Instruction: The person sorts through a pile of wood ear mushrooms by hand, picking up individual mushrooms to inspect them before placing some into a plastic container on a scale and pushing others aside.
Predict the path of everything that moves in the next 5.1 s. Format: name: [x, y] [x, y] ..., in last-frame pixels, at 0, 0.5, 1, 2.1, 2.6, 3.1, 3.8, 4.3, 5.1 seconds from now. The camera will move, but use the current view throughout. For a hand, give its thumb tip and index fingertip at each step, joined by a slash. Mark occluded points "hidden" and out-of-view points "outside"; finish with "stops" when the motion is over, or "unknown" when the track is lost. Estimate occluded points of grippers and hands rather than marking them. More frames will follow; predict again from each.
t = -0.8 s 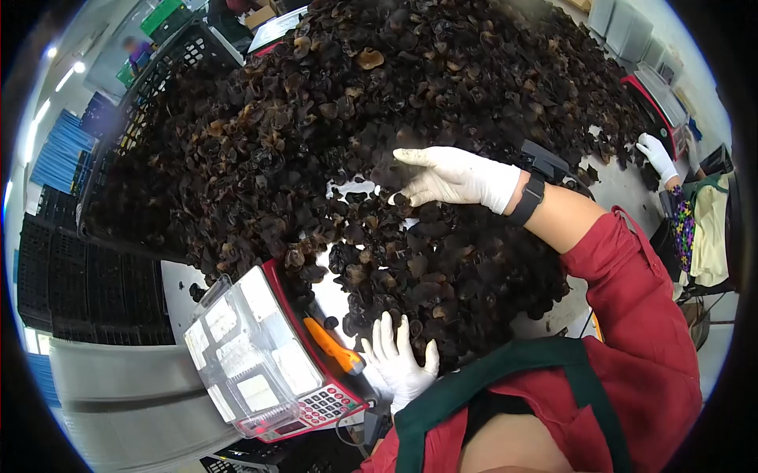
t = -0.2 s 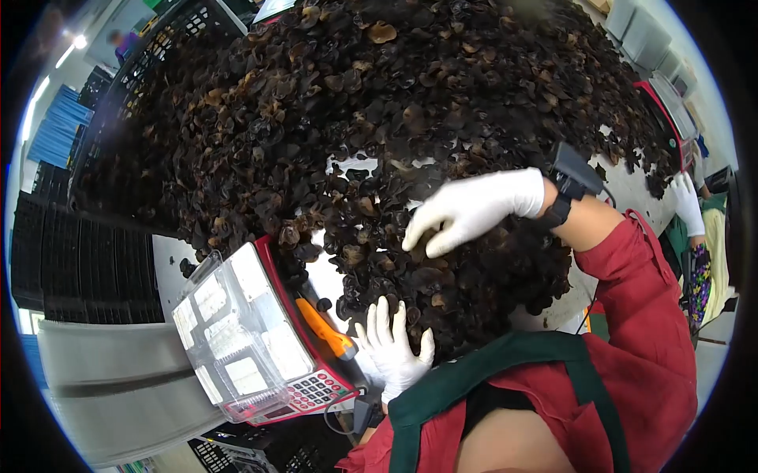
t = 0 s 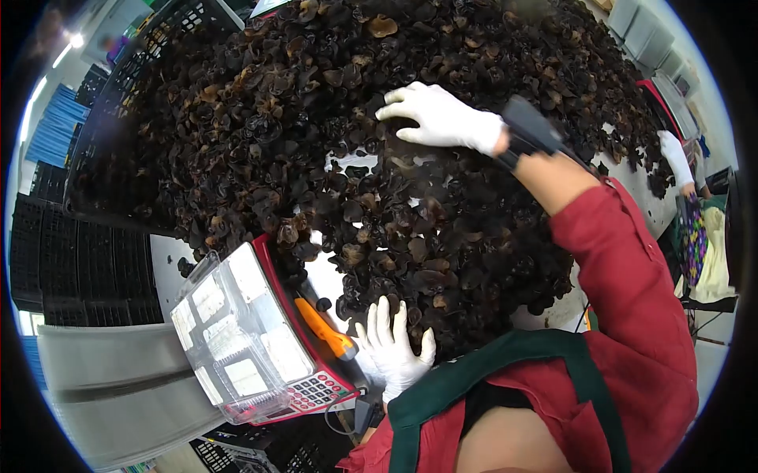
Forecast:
small heap of wood ear mushrooms: [448, 254] [448, 250] [448, 254] [458, 252] [467, 234] [450, 238] [468, 239] [475, 232] [495, 228]
dark wood ear mushroom: hidden hidden hidden hidden hidden hidden [553, 183] [561, 202] hidden
left hand: [430, 330]/[404, 304] [431, 329]/[402, 303] [430, 329]/[401, 303] [347, 193]/[343, 173] [363, 222]/[369, 200] [431, 276]/[435, 228] [409, 238]/[429, 202] [439, 147]/[432, 138] [576, 196]/[582, 184]
right hand: [402, 138]/[384, 115] [485, 210]/[459, 178] [415, 166]/[419, 165] [453, 224]/[418, 203] [455, 119]/[434, 119] [389, 136]/[383, 129] [557, 175]/[543, 181] [547, 183]/[545, 201] [655, 280]/[640, 290]

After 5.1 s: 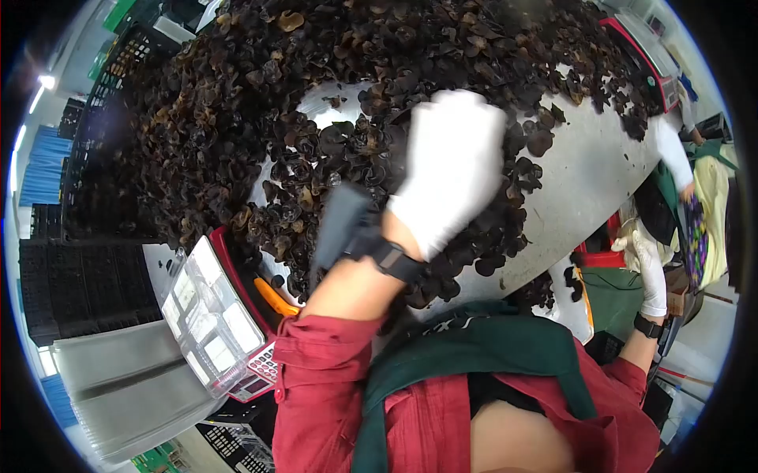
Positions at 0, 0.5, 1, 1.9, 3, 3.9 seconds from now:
small heap of wood ear mushrooms: [385, 189] [392, 239] stops
small wood ear mushroom piece: hidden [489, 212] [575, 278] hidden hidden hidden
brown wood ear mushroom: hidden hidden hidden [453, 188] [419, 232] [480, 240]
left hand: [487, 140]/[494, 126] [491, 232]/[492, 194] [453, 350]/[470, 311] [375, 384]/[374, 374] [389, 392]/[385, 381] [374, 398]/[370, 397]
right hand: [636, 232]/[619, 244] [523, 207]/[482, 192] [592, 272]/[590, 259] [463, 183]/[457, 186] [399, 213]/[392, 230] [481, 230]/[467, 233]

